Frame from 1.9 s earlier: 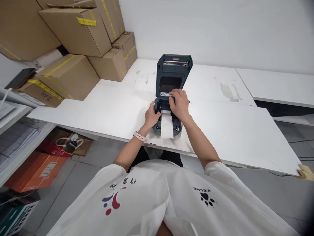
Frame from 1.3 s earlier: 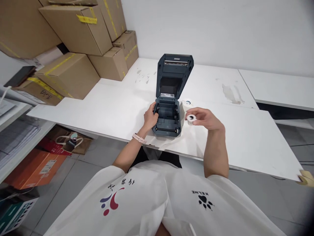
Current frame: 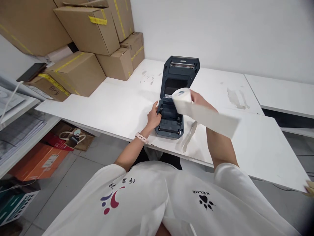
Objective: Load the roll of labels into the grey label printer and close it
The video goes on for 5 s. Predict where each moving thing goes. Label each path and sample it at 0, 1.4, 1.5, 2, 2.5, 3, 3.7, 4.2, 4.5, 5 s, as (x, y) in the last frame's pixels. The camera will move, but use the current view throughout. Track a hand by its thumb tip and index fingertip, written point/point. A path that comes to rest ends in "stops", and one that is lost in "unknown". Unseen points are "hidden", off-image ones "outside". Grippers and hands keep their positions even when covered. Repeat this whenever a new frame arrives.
grey label printer: (173, 102) (173, 101) (173, 103) (173, 104) (171, 116) stops
large wide white label roll: (182, 100) (170, 112) stops
left hand: (159, 116)/(158, 101) (164, 118)/(157, 109) (165, 125)/(157, 114) (164, 128)/(156, 118) unknown
right hand: (180, 107)/(180, 97) (165, 135)/(162, 130) (175, 125)/(171, 124) unknown

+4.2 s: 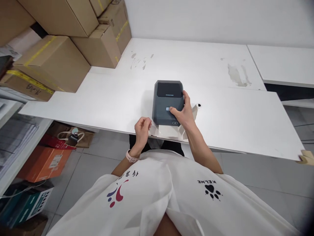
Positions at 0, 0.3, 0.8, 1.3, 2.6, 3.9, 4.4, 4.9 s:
grey label printer: (168, 104) (169, 105) (169, 104) (171, 92) (170, 87) (170, 83) (170, 85) (169, 86)
large wide white label roll: (168, 99) (168, 99) (168, 99) (168, 99) (200, 84) (191, 90) stops
left hand: (150, 118)/(152, 123) (154, 113)/(153, 106) (150, 113)/(153, 106) (159, 95)/(155, 84) (157, 105)/(156, 90) stops
right hand: (170, 108)/(182, 88) (177, 108)/(186, 96) (187, 110)/(186, 101) (193, 72)/(199, 55) (196, 91)/(199, 75) unknown

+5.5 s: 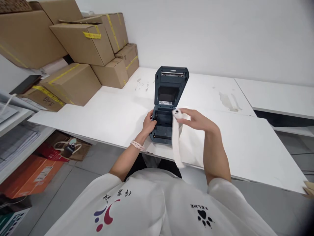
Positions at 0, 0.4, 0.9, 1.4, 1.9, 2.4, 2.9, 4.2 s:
grey label printer: (167, 107) (167, 107) (167, 107) (167, 107) (166, 108) (164, 122) stops
small narrow white label roll: (177, 114) (162, 122) (164, 121) (164, 121) (164, 121) hidden hidden hidden
left hand: (156, 123)/(154, 110) (156, 123)/(154, 110) (161, 120)/(155, 110) (162, 120)/(155, 110) (163, 135)/(151, 120) (145, 122)/(146, 119) (159, 126)/(156, 119) (140, 127)/(143, 129)
right hand: (177, 120)/(173, 116) (164, 122)/(163, 119) (161, 132)/(159, 129) (157, 138)/(155, 134) (199, 77)/(186, 70) (174, 116)/(169, 109) (172, 129)/(180, 117) (183, 124)/(183, 114)

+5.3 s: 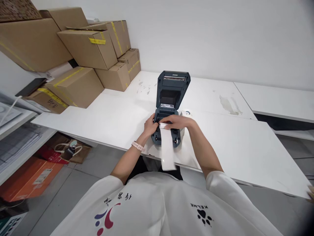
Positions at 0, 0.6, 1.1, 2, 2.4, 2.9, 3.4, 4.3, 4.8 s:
grey label printer: (169, 109) (168, 110) (168, 110) (168, 109) (168, 110) (168, 110) (169, 116) (167, 124) (167, 125)
small narrow white label roll: (165, 125) (196, 132) stops
large wide white label roll: (186, 114) (186, 114) (187, 114) (165, 121) stops
left hand: (156, 124)/(157, 113) (156, 124)/(157, 113) (156, 125)/(157, 113) (156, 124)/(157, 114) (158, 123)/(156, 113) (163, 132)/(153, 122) (162, 136)/(152, 125) (161, 130)/(159, 124) (164, 149)/(160, 154)
right hand: (165, 128)/(159, 125) (195, 136)/(196, 131) (185, 118)/(184, 112) (162, 126)/(161, 117) (163, 141)/(159, 135) (178, 122)/(175, 117) (199, 92)/(184, 84) (172, 132)/(179, 124) (172, 132)/(179, 122)

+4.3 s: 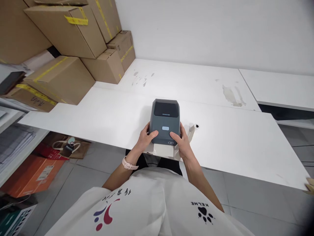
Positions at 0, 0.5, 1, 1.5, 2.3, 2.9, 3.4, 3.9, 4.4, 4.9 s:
grey label printer: (165, 122) (165, 123) (165, 124) (165, 124) (166, 106) stops
small narrow white label roll: (196, 127) (196, 127) (196, 127) (196, 127) (196, 127) (196, 127) (196, 127) (196, 127) (195, 131) (162, 117)
large wide white label roll: (164, 118) (164, 118) (164, 118) (164, 118) (164, 118) (164, 116) (193, 107) (190, 112) stops
left hand: (158, 130)/(156, 121) (162, 149)/(159, 153) (148, 141)/(149, 141) (147, 133)/(148, 125) (156, 121)/(152, 110) (153, 121)/(153, 113) stops
right hand: (171, 131)/(178, 121) (170, 131)/(178, 119) (166, 127)/(180, 113) (181, 132)/(180, 122) (180, 77)/(190, 67) (159, 123)/(158, 112) (188, 114)/(187, 96) (192, 116)/(194, 105) (193, 132)/(187, 124) (162, 118)/(158, 114)

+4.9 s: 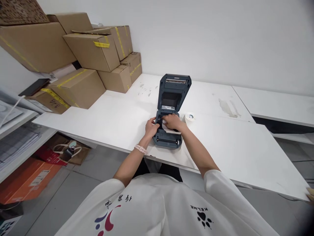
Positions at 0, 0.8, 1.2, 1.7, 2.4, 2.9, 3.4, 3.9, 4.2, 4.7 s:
grey label printer: (169, 111) (170, 111) (170, 111) (170, 113) (168, 126) (168, 126) (168, 126) (170, 123) (170, 114) (169, 111)
left hand: (159, 125)/(157, 118) (164, 124)/(159, 117) (165, 127)/(158, 119) (164, 143)/(154, 129) (164, 132)/(160, 125) (163, 146)/(163, 155) (155, 141)/(156, 150) (148, 122)/(155, 117) (161, 124)/(158, 114) (159, 126)/(155, 113)
right hand: (165, 123)/(162, 120) (167, 143)/(160, 136) (171, 138)/(168, 129) (195, 84)/(188, 79) (174, 132)/(181, 123) (174, 132)/(180, 124) (170, 128)/(182, 117) (187, 122)/(187, 114) (185, 100)/(190, 92) (164, 124)/(162, 125)

